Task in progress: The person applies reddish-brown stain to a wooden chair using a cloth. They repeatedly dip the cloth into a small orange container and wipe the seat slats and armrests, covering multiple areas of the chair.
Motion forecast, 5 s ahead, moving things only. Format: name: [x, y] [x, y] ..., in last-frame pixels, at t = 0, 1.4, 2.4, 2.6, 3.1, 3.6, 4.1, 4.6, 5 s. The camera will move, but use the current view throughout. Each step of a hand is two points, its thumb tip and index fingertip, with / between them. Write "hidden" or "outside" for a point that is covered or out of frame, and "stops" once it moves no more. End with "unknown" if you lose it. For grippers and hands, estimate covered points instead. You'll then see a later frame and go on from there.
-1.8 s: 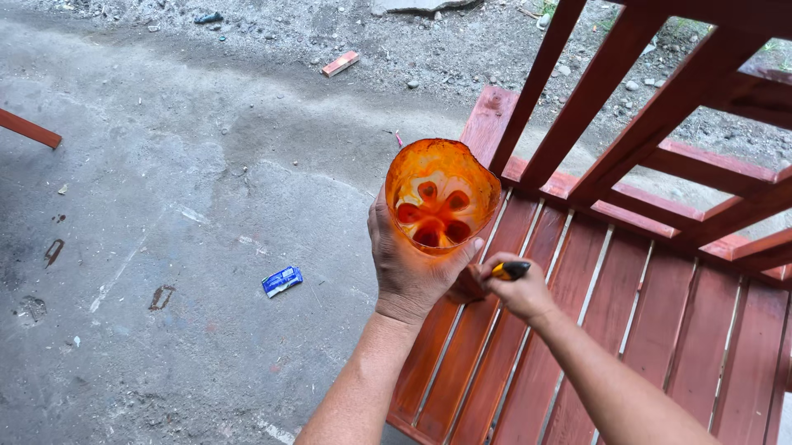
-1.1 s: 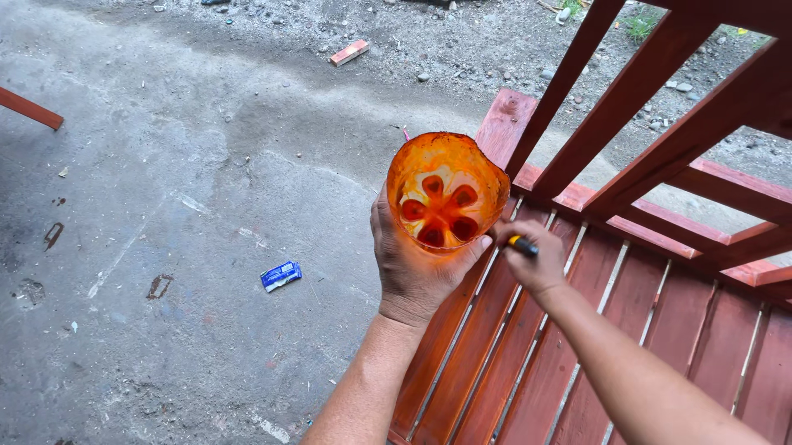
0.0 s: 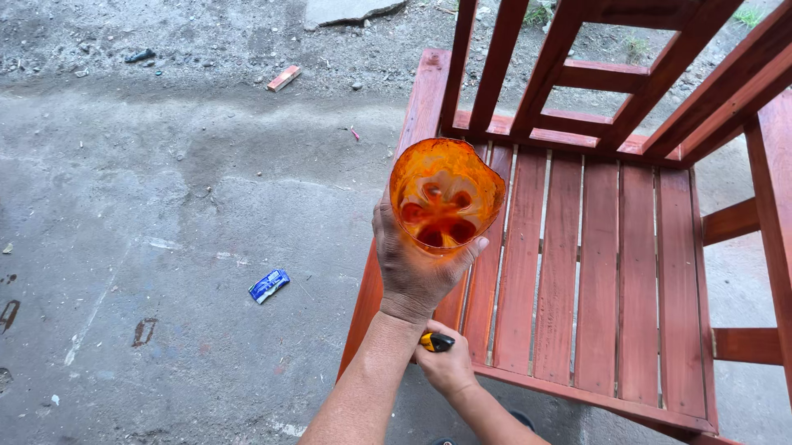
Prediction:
orange-stained cut plastic bottle container: [445, 198] [527, 280] [549, 270] [554, 282] [519, 236] [512, 194] [522, 144] [538, 120] [538, 143]
cloth-wrapped brush with yellow and black handle: [429, 341] [634, 315] [628, 307] [681, 269] [589, 293] [547, 294] [555, 221] [566, 171] [563, 198]
left hand: [486, 239]/[411, 189] [543, 315]/[499, 256] [578, 321]/[534, 251] [566, 326]/[533, 250] [545, 278]/[494, 217] [538, 236]/[491, 181] [549, 177]/[497, 125] [562, 151]/[517, 97] [560, 177]/[514, 122]
right hand: [409, 341]/[409, 333] [632, 338]/[634, 337] [623, 321]/[625, 325] [688, 277]/[705, 275] [579, 305]/[581, 306] [553, 314]/[545, 311] [560, 243]/[552, 232] [569, 179]/[561, 173] [561, 211]/[557, 207]

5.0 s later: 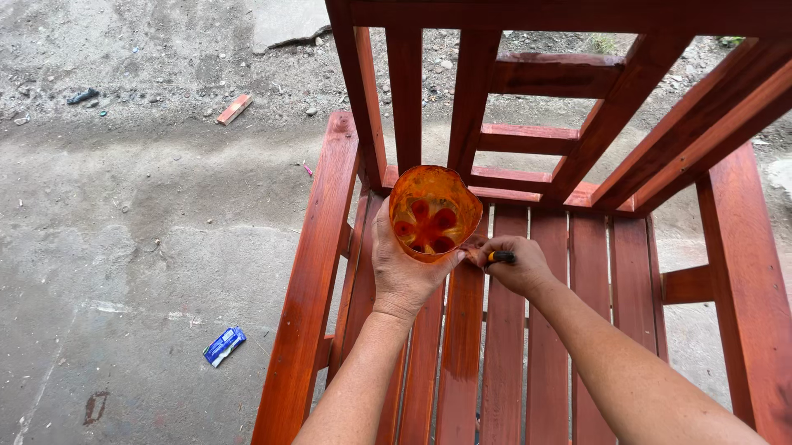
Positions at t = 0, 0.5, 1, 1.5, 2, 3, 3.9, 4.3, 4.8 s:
orange-stained cut plastic bottle container: [433, 214] [429, 293] [427, 325] [428, 334] [418, 328] [397, 295] [407, 219] [414, 211] [421, 212]
cloth-wrapped brush with yellow and black handle: [488, 255] [475, 360] outside outside outside outside [475, 243] [474, 228] [511, 203]
left hand: [465, 251]/[401, 192] [457, 335]/[388, 268] [462, 375]/[389, 304] [463, 383]/[387, 312] [453, 377]/[381, 308] [436, 344]/[359, 274] [441, 250]/[372, 200] [447, 242]/[385, 196] [454, 247]/[391, 199]
right hand: [487, 270]/[482, 265] [482, 377]/[475, 372] outside outside outside [442, 434]/[442, 440] [466, 231]/[470, 233] [462, 224]/[465, 221] [502, 198]/[508, 198]

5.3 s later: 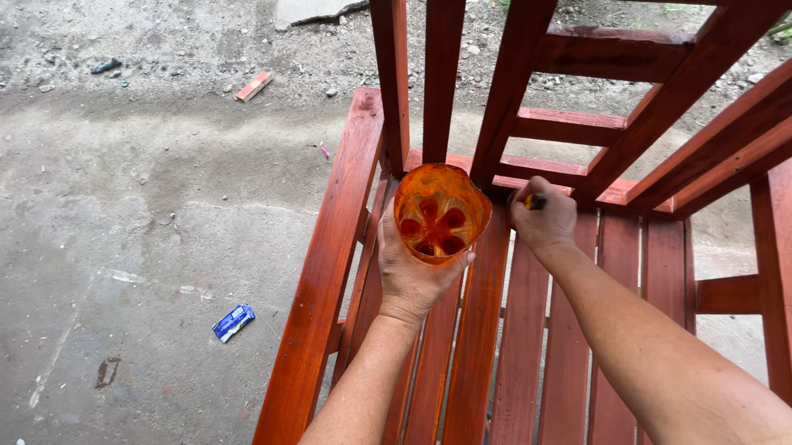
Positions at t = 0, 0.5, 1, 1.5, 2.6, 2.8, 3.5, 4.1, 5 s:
orange-stained cut plastic bottle container: [441, 214] [458, 222] [471, 284] [497, 349] [480, 350] [478, 355] [498, 373] [508, 343] [459, 260]
cloth-wrapped brush with yellow and black handle: [527, 201] [522, 258] [514, 343] [499, 435] outside outside [515, 442] [676, 389] [548, 293]
left hand: [475, 255]/[405, 195] [491, 269]/[418, 200] [501, 339]/[434, 253] [528, 404]/[453, 315] [507, 399]/[441, 321] [502, 400]/[442, 324] [520, 425]/[472, 340] [521, 409]/[486, 298] [499, 302]/[440, 245]
right hand: [515, 198]/[517, 197] [512, 260]/[514, 255] [502, 345]/[504, 343] [491, 444]/[495, 439] outside outside outside [692, 401]/[724, 413] [552, 319]/[542, 310]

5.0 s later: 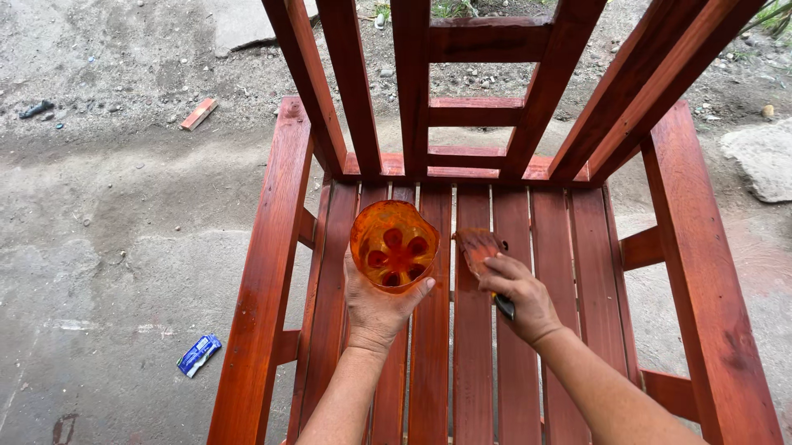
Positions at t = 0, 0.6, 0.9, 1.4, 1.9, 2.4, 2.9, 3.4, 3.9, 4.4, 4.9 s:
orange-stained cut plastic bottle container: [394, 246] [394, 241] [412, 245] [420, 280] [421, 306] [400, 308] [397, 307] [391, 298] [365, 269] [365, 228] [375, 225]
cloth-wrapped brush with yellow and black handle: [488, 269] [488, 201] [489, 259] [487, 374] outside [492, 407] outside [479, 328] [450, 415] [457, 227] [453, 267]
left hand: [435, 280]/[374, 235] [434, 273]/[374, 232] [453, 280]/[390, 233] [462, 323]/[399, 267] [464, 356]/[401, 296] [445, 353]/[379, 298] [439, 350]/[374, 299] [433, 344]/[366, 289] [411, 308]/[344, 261] [408, 258]/[337, 220] [418, 253]/[346, 216]
right hand: [495, 294]/[484, 286] [485, 214]/[482, 208] [493, 277]/[487, 271] [495, 398]/[489, 391] outside [502, 411]/[498, 405] outside [489, 345]/[477, 339] [460, 418]/[458, 418] [464, 230]/[454, 226] [465, 276]/[453, 281]

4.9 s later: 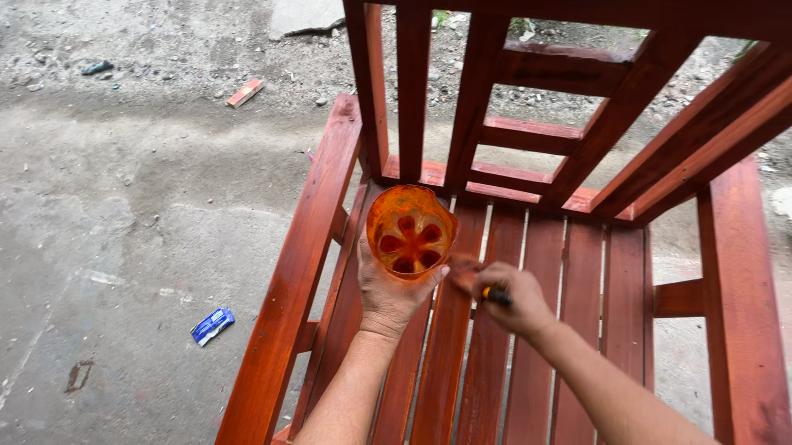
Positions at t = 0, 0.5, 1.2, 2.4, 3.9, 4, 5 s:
orange-stained cut plastic bottle container: [411, 232] [426, 221] [466, 203] [504, 290] [457, 200] [457, 200] [514, 240]
cloth-wrapped brush with yellow and black handle: [479, 284] [511, 270] [505, 285] outside [518, 249] [516, 258] [550, 292]
left hand: [450, 267]/[384, 219] [461, 262]/[405, 207] [488, 252]/[439, 177] [533, 342]/[477, 267] [476, 245]/[439, 178] [477, 245]/[440, 178] [529, 292]/[488, 209]
right hand: [490, 296]/[477, 299] [503, 266]/[510, 266] [489, 285]/[492, 283] outside [519, 264]/[510, 261] [517, 275]/[509, 271] [527, 294]/[531, 291]

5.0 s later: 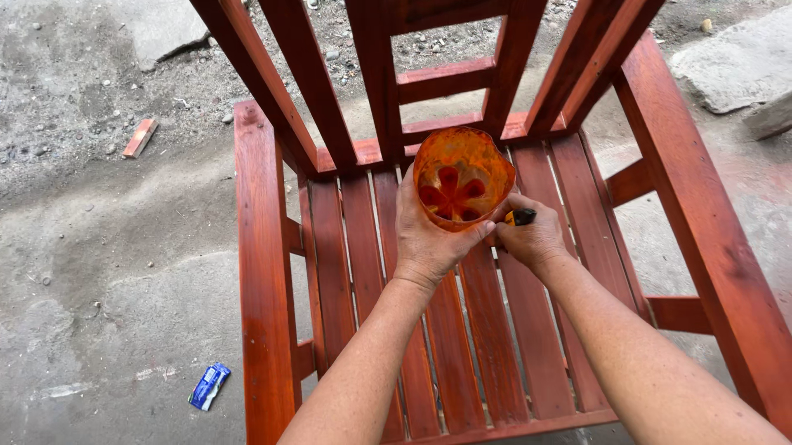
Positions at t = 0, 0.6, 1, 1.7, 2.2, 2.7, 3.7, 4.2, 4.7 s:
orange-stained cut plastic bottle container: [462, 179] [511, 231] [515, 240] [491, 246] [462, 243] [417, 210] [399, 213] [432, 277] [508, 292]
cloth-wrapped brush with yellow and black handle: [512, 218] [531, 342] [540, 393] [523, 365] [541, 393] [498, 254] [454, 300] [500, 431] [628, 354]
left hand: [493, 225]/[425, 158] [555, 280]/[469, 211] [562, 288]/[476, 223] [539, 291]/[453, 228] [509, 286]/[431, 229] [456, 248]/[389, 195] [438, 250]/[365, 202] [474, 310]/[400, 262] [526, 320]/[478, 267]
right hand: [493, 229]/[495, 224] [526, 349]/[528, 345] [538, 400]/[540, 400] [522, 375]/[525, 374] [554, 407]/[549, 403] [505, 262]/[498, 256] [466, 317]/[456, 313] outside [644, 371]/[619, 378]

